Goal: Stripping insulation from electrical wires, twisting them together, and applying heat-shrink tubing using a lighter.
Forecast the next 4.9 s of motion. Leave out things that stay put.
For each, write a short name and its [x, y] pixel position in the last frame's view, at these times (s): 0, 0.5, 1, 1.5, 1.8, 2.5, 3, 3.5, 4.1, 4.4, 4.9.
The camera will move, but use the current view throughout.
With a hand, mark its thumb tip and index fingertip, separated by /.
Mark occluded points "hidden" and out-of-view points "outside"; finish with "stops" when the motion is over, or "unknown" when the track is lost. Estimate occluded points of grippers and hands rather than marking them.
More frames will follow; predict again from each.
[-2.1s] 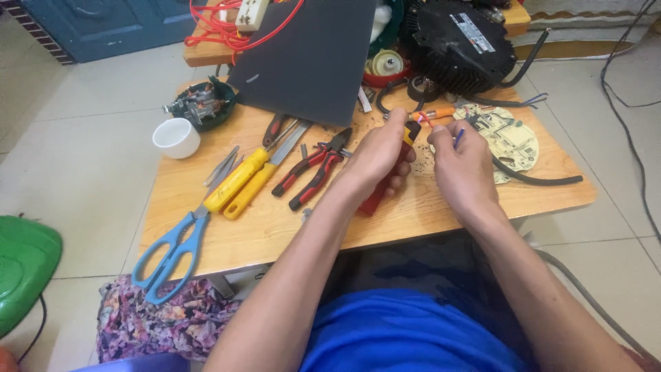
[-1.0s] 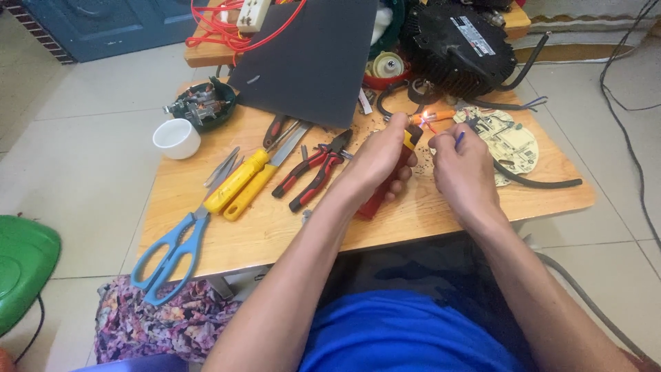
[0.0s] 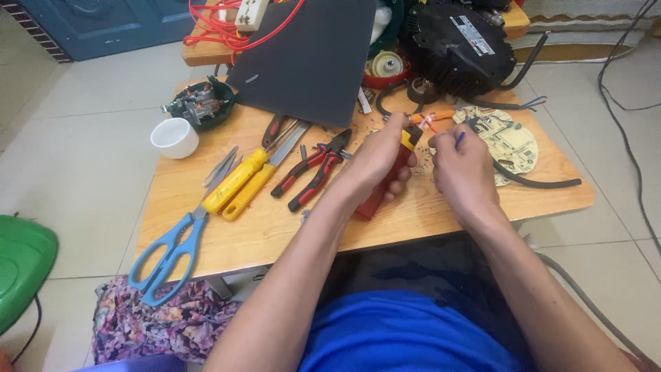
red lighter with yellow top: [390, 176] [390, 177] [387, 167] [385, 159] stops
red and black pliers: [316, 166] [316, 166] [316, 166] [316, 166] [316, 166] [316, 166] [316, 166] [321, 147] [326, 131] [369, 144] [378, 145]
grey cable with red and blue wires: [451, 139] [451, 141] [445, 138] [443, 145] [434, 149] [430, 152] [432, 151] [434, 148] stops
left hand: [406, 122]/[415, 161] [407, 121]/[417, 161] [394, 110]/[394, 126] [383, 101]/[383, 102] [401, 131]/[398, 140] [399, 151]/[400, 161] [330, 118]/[324, 135] [314, 166]/[305, 162] [332, 157]/[357, 123] [355, 182]/[349, 157] [358, 179]/[357, 162]
right hand: [440, 141]/[427, 148] [439, 139]/[429, 147] [443, 137]/[428, 143] [435, 144]/[422, 149] [424, 152]/[413, 161] [421, 158]/[412, 169] [427, 157]/[417, 166] [432, 152]/[418, 161] [429, 144]/[417, 153] [433, 139]/[424, 147] [430, 143]/[419, 149]

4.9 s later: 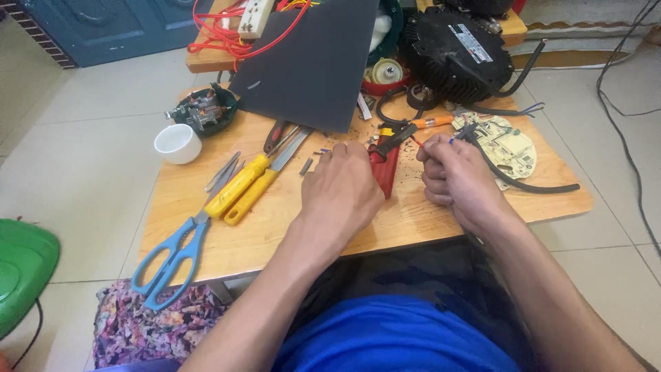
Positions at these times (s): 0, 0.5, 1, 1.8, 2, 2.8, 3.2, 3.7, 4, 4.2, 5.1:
red and black pliers: [378, 151] [366, 152] [381, 173] [391, 193] [374, 173] [337, 156] [324, 159] [392, 197] [376, 188] [346, 174] [343, 141]
grey cable with red and blue wires: [432, 150] [429, 147] [429, 150] [441, 173] [435, 183] [424, 171] [422, 165] [426, 162] [430, 164] [421, 164] [403, 167]
left hand: [359, 184]/[358, 167] [368, 164]/[354, 171] [398, 183]/[400, 193] [420, 185]/[410, 179] [394, 158]/[393, 148] [332, 145]/[381, 131] [325, 155]/[358, 147] [406, 216]/[423, 229] [390, 191]/[405, 200] [362, 165]/[378, 176] [389, 165]/[383, 138]
right hand: [430, 148]/[419, 154] [418, 141]/[412, 161] [391, 136]/[405, 150] [469, 126]/[459, 152] [473, 126]/[474, 154] [426, 139]/[405, 141] [423, 142]/[410, 151] [404, 148]/[406, 152] [426, 127]/[415, 155] [420, 124]/[403, 160] [400, 150]/[406, 160]

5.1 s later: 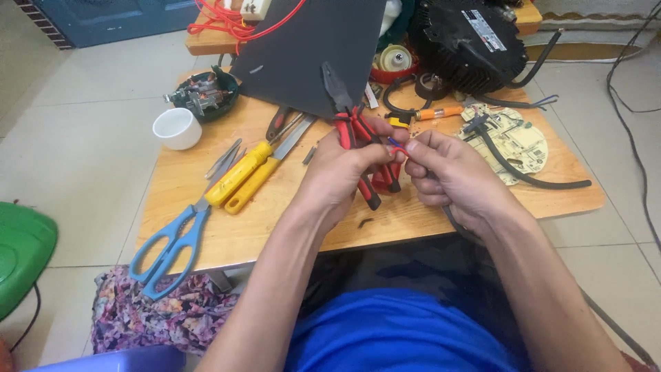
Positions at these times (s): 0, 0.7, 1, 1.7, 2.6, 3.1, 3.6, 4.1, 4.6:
red and black pliers: [351, 126] [345, 134] [349, 130] [390, 150] [349, 126] [338, 139] [351, 144] [328, 147] [328, 144]
grey cable with red and blue wires: [411, 157] [407, 162] [412, 171] [432, 149] [438, 153] [439, 145] [434, 149] stops
left hand: [398, 154]/[392, 126] [393, 141]/[382, 128] [391, 150]/[385, 132] [406, 170]/[370, 169] [350, 139]/[342, 144] [327, 157]/[320, 157] [337, 162]/[338, 136] [323, 165]/[319, 140] [326, 157]/[316, 136]
right hand: [409, 139]/[415, 150] [404, 151]/[397, 161] [406, 150]/[400, 164] [435, 151]/[432, 164] [439, 151]/[429, 158] [441, 145]/[433, 152] [437, 150]/[430, 156] stops

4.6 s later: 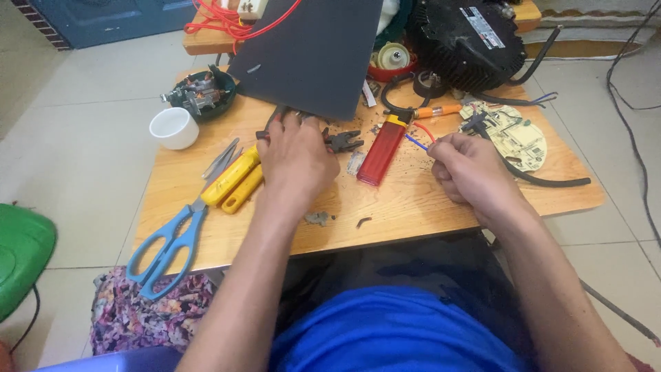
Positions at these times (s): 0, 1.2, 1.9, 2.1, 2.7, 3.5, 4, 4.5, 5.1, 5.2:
red lighter with yellow top: [383, 149] [407, 168] [400, 179] [401, 185] [403, 189] stops
grey cable with red and blue wires: [431, 149] [443, 143] [445, 141] [446, 138] [445, 139] [443, 143] stops
left hand: [324, 158]/[315, 136] [407, 140]/[428, 143] [397, 128]/[426, 155] [416, 141]/[409, 155] [409, 115]/[427, 172] [409, 138]/[425, 172] [405, 137]/[426, 170] stops
right hand: [435, 149]/[427, 155] [446, 138]/[439, 144] [444, 138]/[441, 142] [447, 135]/[444, 140] [447, 138]/[449, 140] [445, 148]/[441, 144] stops

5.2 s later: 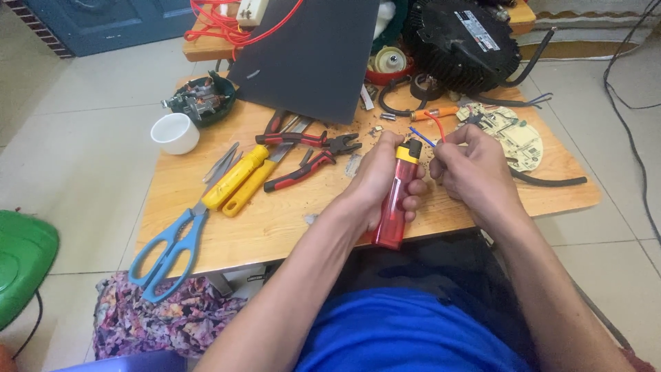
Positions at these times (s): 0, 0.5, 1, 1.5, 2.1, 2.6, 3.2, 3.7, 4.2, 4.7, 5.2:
red lighter with yellow top: [398, 194] [396, 191] [391, 191] [393, 191] [393, 189] [414, 150] [429, 142] stops
red and black pliers: [312, 151] [312, 151] [312, 151] [312, 151] [312, 151] [312, 151] [326, 146] [325, 137] [339, 131] [367, 151] [382, 153]
grey cable with red and blue wires: [438, 145] [436, 145] [434, 146] [434, 144] [434, 143] [446, 136] [425, 149] stops
yellow-handled screwdriver: [243, 170] [243, 170] [243, 170] [243, 170] [243, 170] [243, 170] [243, 170] [226, 180] [235, 176] stops
left hand: [399, 136]/[420, 169] [392, 135]/[417, 162] [390, 134]/[414, 164] [394, 135]/[416, 164] [392, 131]/[416, 163] [421, 104]/[410, 121] [321, 166]/[312, 135] [322, 148]/[309, 135] [349, 149]/[335, 147] [350, 156]/[345, 160] [364, 164]/[349, 168]
right hand: [439, 150]/[437, 145] [437, 149]/[437, 145] [439, 152]/[436, 147] [439, 153]/[437, 146] [439, 152]/[437, 146] [454, 143]/[449, 137] [430, 150]/[424, 150] [429, 151]/[422, 152] [434, 143]/[427, 147] stops

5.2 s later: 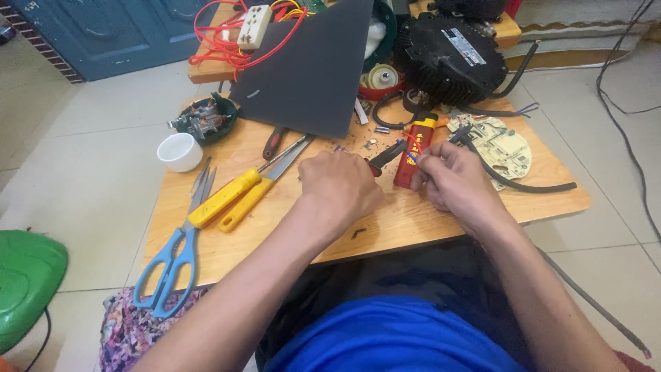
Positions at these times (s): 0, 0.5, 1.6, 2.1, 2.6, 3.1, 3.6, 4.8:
red and black pliers: [373, 166] [393, 186] [380, 188] [372, 185] [381, 170] [385, 166] [383, 164] [380, 182]
grey cable with red and blue wires: [418, 160] [433, 141] [425, 145] [426, 142] [430, 148] [431, 144] [426, 146] [425, 139]
left hand: [358, 177]/[345, 182] [415, 189]/[416, 199] [400, 198]/[405, 210] [392, 210]/[394, 211] [383, 192]/[375, 193] [390, 188]/[375, 187] [382, 186]/[367, 175] [398, 204]/[402, 213]
right hand: [421, 158]/[417, 160] [439, 137]/[434, 141] [419, 143]/[414, 153] [415, 141]/[409, 144] [413, 143]/[404, 145] [415, 142]/[407, 144] [411, 148]/[403, 150] [420, 140]/[408, 161]

